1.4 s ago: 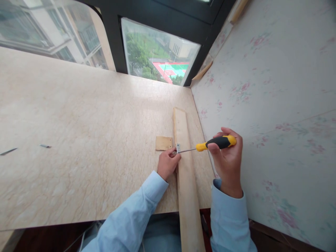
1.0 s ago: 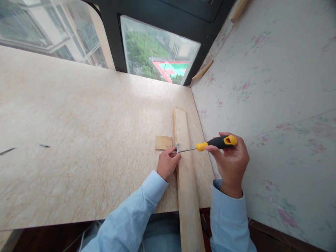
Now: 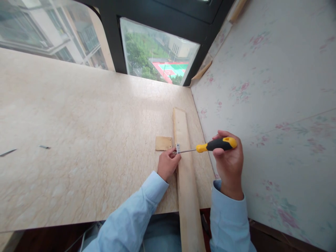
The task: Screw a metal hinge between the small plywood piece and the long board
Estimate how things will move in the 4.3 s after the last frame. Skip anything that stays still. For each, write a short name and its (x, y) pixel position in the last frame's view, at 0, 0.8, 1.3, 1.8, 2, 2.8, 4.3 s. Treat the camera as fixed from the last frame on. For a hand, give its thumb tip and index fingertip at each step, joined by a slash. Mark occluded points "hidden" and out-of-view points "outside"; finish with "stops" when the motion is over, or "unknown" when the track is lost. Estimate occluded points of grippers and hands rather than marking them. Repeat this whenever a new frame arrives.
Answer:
yellow and black screwdriver: (212, 146) (225, 146) (202, 150) (199, 149) stops
left hand: (179, 156)/(182, 150) (179, 154)/(181, 150) (178, 154)/(182, 151) (178, 153)/(181, 151) (179, 153)/(181, 152) (178, 150)/(181, 159) (163, 152)/(162, 138)
right hand: (213, 148)/(221, 133) (229, 139)/(238, 130) (197, 139)/(199, 142) (194, 142)/(196, 140) (194, 144)/(198, 138) (177, 164)/(185, 144) (176, 151)/(173, 148)

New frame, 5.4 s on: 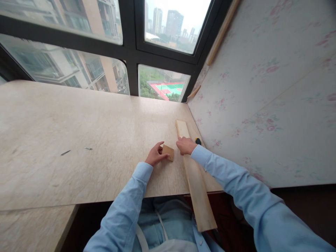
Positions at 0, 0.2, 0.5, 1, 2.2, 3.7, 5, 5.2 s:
small plywood piece: (167, 153) (167, 153) (167, 156) (166, 151) (175, 146) (175, 147) stops
left hand: (169, 156)/(165, 142) (168, 154)/(165, 145) (166, 152)/(164, 145) (163, 148)/(161, 144) (175, 144)/(172, 141) (181, 144)/(174, 141) stops

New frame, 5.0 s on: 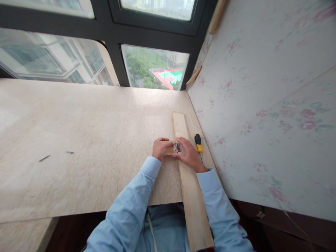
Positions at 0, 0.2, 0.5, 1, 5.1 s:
metal screw: (70, 152) (70, 152) (70, 152) (70, 152) (163, 147)
right hand: (173, 154)/(176, 140) (176, 152)/(175, 140) (176, 150)/(174, 142) (176, 150)/(174, 142) (165, 146)/(165, 145)

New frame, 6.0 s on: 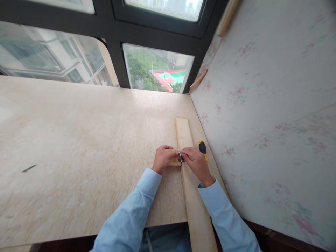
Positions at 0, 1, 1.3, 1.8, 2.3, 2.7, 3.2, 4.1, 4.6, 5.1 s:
yellow and black screwdriver: (204, 153) (204, 153) (204, 153) (204, 153) (204, 154) (205, 152) (221, 138) (204, 139) (202, 140) (196, 140)
right hand: (183, 153)/(178, 152) (180, 151)/(178, 154) (179, 152)/(179, 154) (179, 151)/(179, 155) (204, 150)/(205, 146) (203, 151)/(203, 154) (212, 142)/(215, 133) (197, 145)/(197, 137) (187, 147)/(193, 138) (186, 147)/(192, 141)

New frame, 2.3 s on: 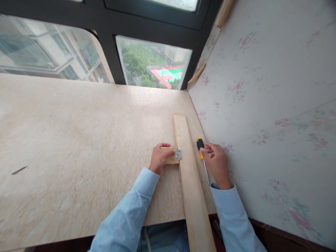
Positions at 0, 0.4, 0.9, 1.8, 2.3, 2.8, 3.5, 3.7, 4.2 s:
yellow and black screwdriver: (202, 152) (203, 149) (219, 135) (201, 136) (199, 138) (193, 138) (199, 141) (199, 143) (200, 140)
right hand: (202, 148)/(203, 144) (201, 149)/(200, 152) (210, 140)/(212, 130) (195, 143)/(194, 135) (184, 145)/(190, 135) (183, 145)/(189, 138) (182, 144)/(193, 132) (189, 147)/(200, 125) (186, 141)/(200, 127)

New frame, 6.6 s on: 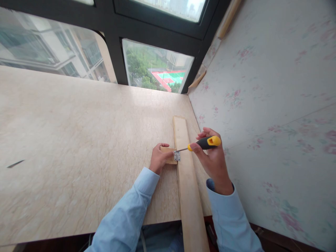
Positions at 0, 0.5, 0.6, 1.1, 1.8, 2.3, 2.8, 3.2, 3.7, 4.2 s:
yellow and black screwdriver: (201, 144) (199, 142) (200, 142) (199, 140) (198, 143) (198, 144) (198, 143) (197, 144) (212, 145) (209, 158)
right hand: (191, 145)/(203, 130) (189, 143)/(205, 129) (192, 141)/(206, 129) (193, 142)/(202, 131) (196, 144)/(207, 124) (196, 146)/(208, 125) (196, 146)/(206, 126) (190, 145)/(201, 130) (206, 145)/(217, 139) (202, 153)/(205, 149)

